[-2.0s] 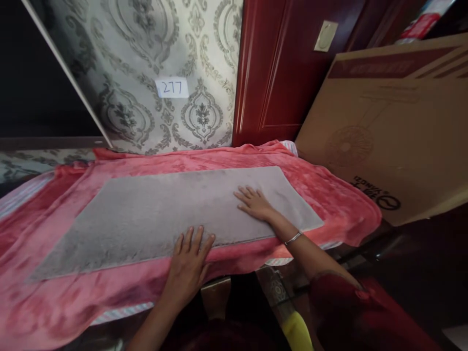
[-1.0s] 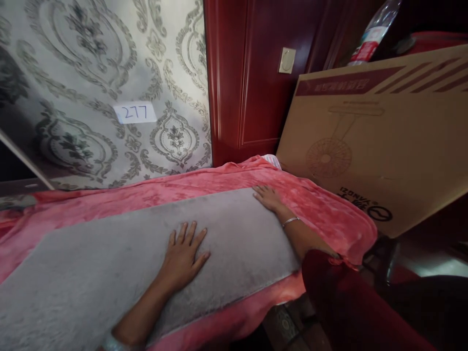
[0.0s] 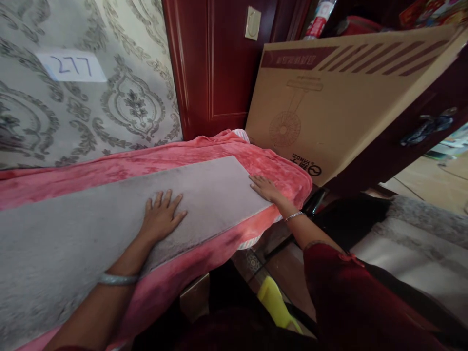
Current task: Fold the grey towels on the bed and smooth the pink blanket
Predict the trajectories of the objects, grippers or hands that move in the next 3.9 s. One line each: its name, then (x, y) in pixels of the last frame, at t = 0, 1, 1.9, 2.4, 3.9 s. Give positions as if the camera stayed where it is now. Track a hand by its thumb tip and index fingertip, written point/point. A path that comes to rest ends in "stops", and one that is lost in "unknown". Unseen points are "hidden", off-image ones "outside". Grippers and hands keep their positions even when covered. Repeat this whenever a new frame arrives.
left hand: (183, 212)/(180, 196) (129, 285)/(131, 255) (165, 274)/(169, 253) (144, 258)/(133, 238) (141, 256)/(131, 237)

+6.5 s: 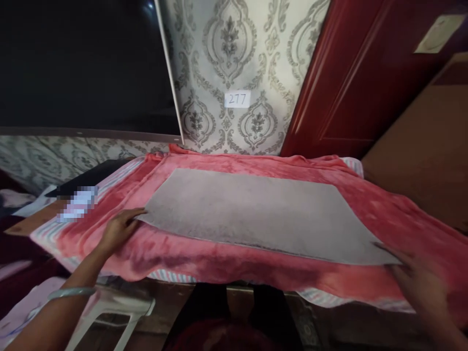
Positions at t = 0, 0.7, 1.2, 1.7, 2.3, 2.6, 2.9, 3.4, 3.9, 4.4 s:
grey towel: (252, 212) (256, 215) (258, 217) (261, 215) (274, 214) (280, 214) (279, 211) (284, 212) (287, 215) (289, 214)

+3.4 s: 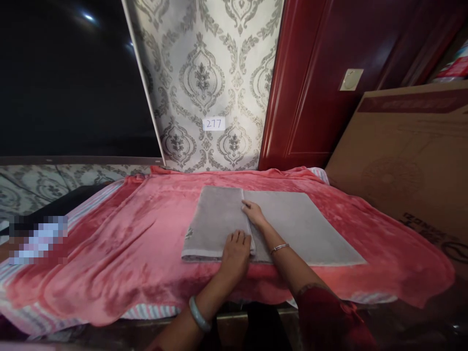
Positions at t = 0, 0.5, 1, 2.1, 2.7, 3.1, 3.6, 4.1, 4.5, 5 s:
left hand: (245, 248)/(250, 238) (253, 243)/(255, 238) (260, 250)/(261, 238) (198, 260)/(205, 235) (190, 260)/(197, 235) (189, 257)/(191, 232) (196, 239)/(194, 226) (219, 205)/(214, 195) (223, 208)/(217, 198) (224, 198)/(222, 191)
right hand: (242, 209)/(239, 202) (247, 208)/(242, 199) (253, 212)/(248, 204) (252, 210)/(248, 204) (252, 211)/(249, 204) (251, 211)/(246, 204) (251, 211)/(245, 203) (234, 198)/(237, 189) (233, 204)/(240, 196) (235, 202)/(240, 195)

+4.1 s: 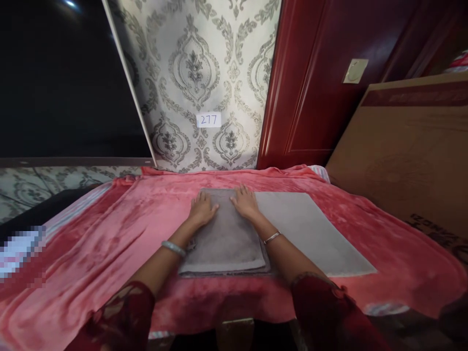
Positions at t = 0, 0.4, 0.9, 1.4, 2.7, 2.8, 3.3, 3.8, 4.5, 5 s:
grey towel: (263, 230) (263, 230) (263, 230) (263, 230) (263, 230) (263, 230) (263, 230) (263, 230) (260, 230) (240, 230)
left hand: (216, 209)/(210, 198) (221, 212)/(214, 201) (221, 201)/(219, 193) (223, 202)/(221, 194) (221, 216)/(226, 205) (218, 211)/(219, 199) (216, 210)/(218, 200) (246, 226)/(246, 210) (263, 255)/(264, 232) (231, 201)/(235, 201)
right hand: (232, 201)/(235, 191) (232, 207)/(238, 197) (234, 205)/(238, 197) (237, 204)/(238, 197) (229, 200)/(225, 193) (225, 204)/(221, 196) (231, 239)/(223, 223) (350, 233)/(343, 226) (330, 230)/(327, 231) (250, 209)/(242, 201)

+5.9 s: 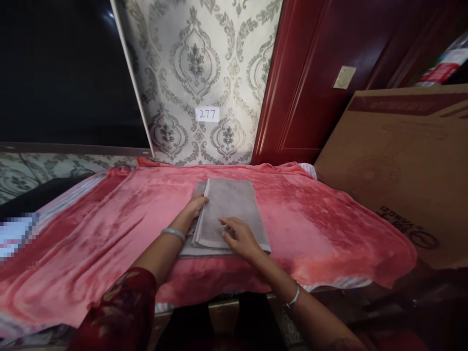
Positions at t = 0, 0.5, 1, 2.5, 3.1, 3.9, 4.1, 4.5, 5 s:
left hand: (212, 201)/(214, 196) (209, 212)/(211, 206) unknown
right hand: (222, 234)/(215, 220) (245, 228)/(247, 212) (252, 198)/(250, 192) (234, 193)/(232, 186) (235, 192)/(233, 186) (230, 202)/(226, 193) (229, 205)/(226, 196) (230, 248)/(224, 230) (225, 233)/(220, 218)

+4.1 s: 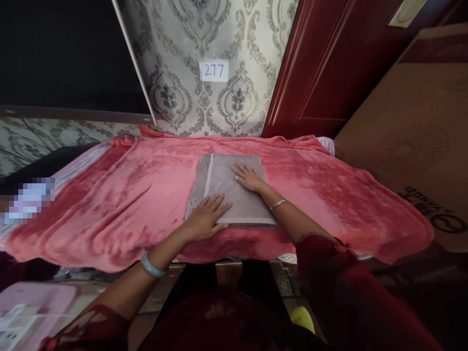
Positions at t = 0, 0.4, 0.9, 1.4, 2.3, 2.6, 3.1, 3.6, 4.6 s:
left hand: (228, 226)/(231, 204) (226, 221)/(228, 202) (230, 183)/(231, 172) (229, 185)/(226, 170) (224, 181)/(221, 170) (225, 183)/(219, 170) (242, 169)/(234, 160) (224, 166)/(217, 158) unknown
right hand: (235, 178)/(232, 169) (234, 219)/(228, 202) (230, 205)/(224, 191) (238, 175)/(230, 168) (237, 164)/(233, 156) (239, 167)/(239, 160) (240, 167)/(239, 160) (240, 166)/(239, 160) (239, 201)/(235, 186)

